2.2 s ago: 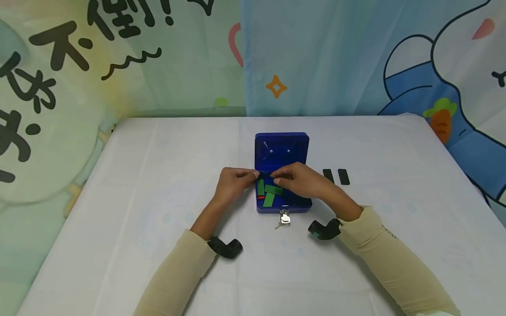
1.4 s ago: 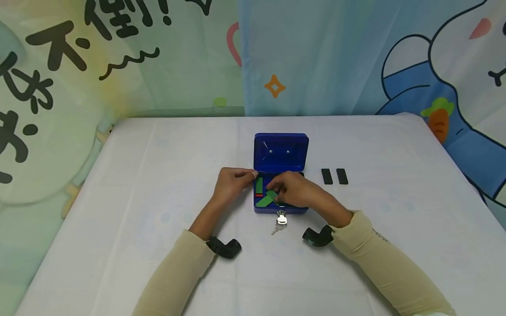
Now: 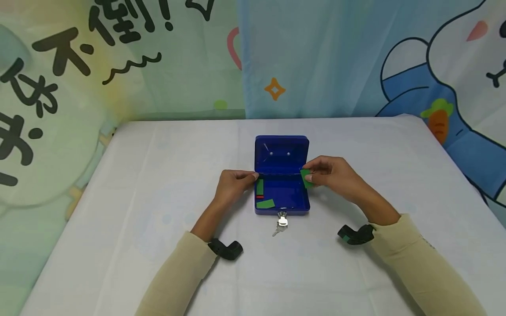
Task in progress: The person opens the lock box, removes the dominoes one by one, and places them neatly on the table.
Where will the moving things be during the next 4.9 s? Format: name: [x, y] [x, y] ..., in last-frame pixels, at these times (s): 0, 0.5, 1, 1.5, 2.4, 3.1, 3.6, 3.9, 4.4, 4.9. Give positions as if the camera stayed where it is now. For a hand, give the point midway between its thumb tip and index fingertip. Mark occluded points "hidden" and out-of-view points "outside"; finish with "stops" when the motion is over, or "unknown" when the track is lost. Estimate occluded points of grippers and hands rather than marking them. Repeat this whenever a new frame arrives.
green domino: [307, 178] [352, 169] [356, 177] stops
right hand: [313, 173] [357, 164] [360, 169] [362, 171] [347, 156] [308, 168] [285, 188] [282, 190] [281, 182] [278, 190]

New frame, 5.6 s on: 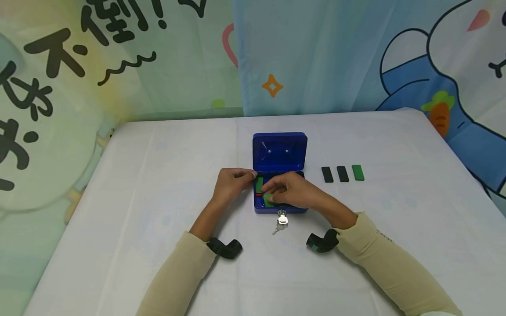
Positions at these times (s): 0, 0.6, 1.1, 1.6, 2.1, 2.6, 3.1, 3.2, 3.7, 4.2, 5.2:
light green domino: [269, 200] [271, 198] [285, 191] [303, 183] [326, 181] [346, 176] [368, 171] [372, 172] [379, 170] stops
right hand: [275, 194] [278, 189] [291, 180] [309, 174] [332, 171] [350, 168] [370, 165] [374, 165] [381, 162] [381, 162] [369, 154]

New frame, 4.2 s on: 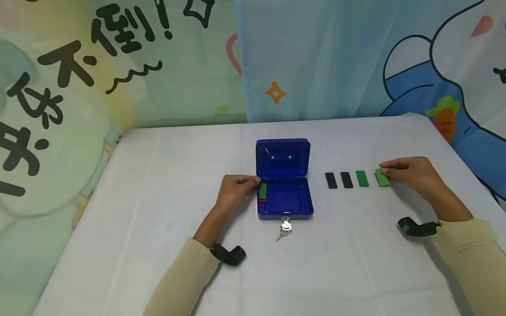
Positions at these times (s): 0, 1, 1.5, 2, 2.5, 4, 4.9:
green domino: [263, 190] [263, 190] [263, 190] [263, 190] [263, 190] [262, 195] [263, 205]
right hand: [385, 167] [372, 159] [361, 158] [337, 163] [318, 171] [278, 183] [272, 201]

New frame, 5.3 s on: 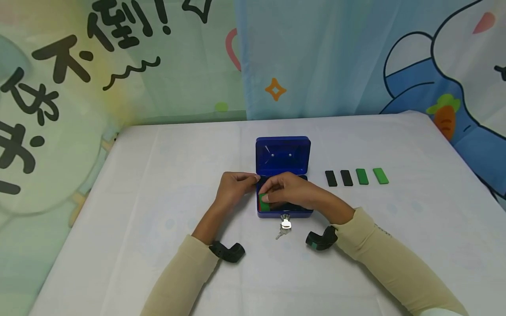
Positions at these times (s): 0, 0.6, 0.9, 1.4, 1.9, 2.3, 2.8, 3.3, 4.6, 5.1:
green domino: [264, 202] [275, 188] [287, 183] [310, 178] [327, 174] [345, 169] [368, 169] [394, 171] [397, 175] [396, 175]
right hand: [272, 195] [283, 180] [295, 174] [315, 171] [332, 166] [350, 162] [374, 162] [396, 163] [404, 166] [404, 161]

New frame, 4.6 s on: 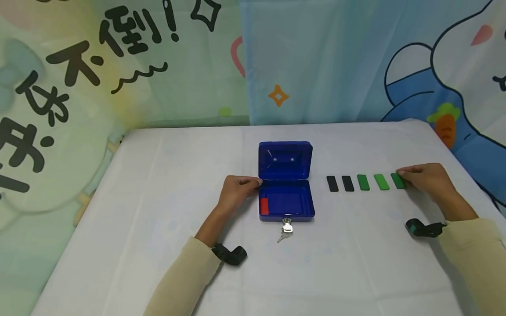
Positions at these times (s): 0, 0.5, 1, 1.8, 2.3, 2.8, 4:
right hand: [406, 172] [405, 167] [389, 161] [367, 157] [350, 160] [330, 167] [287, 184]

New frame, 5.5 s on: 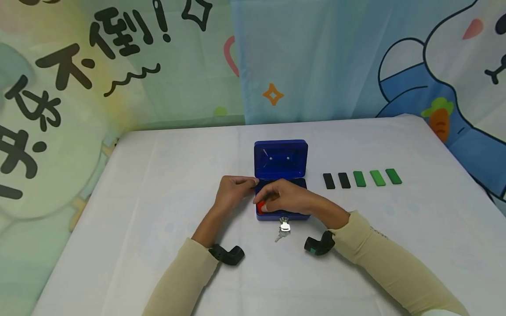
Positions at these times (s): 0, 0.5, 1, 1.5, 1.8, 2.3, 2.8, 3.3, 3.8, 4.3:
red domino: [261, 207] [269, 205] [287, 200] [313, 194] [326, 190] [346, 186] [373, 181] [394, 175] [402, 172] [406, 174]
right hand: [269, 203] [276, 197] [292, 190] [317, 184] [330, 180] [350, 177] [373, 171] [391, 166] [397, 161] [406, 163]

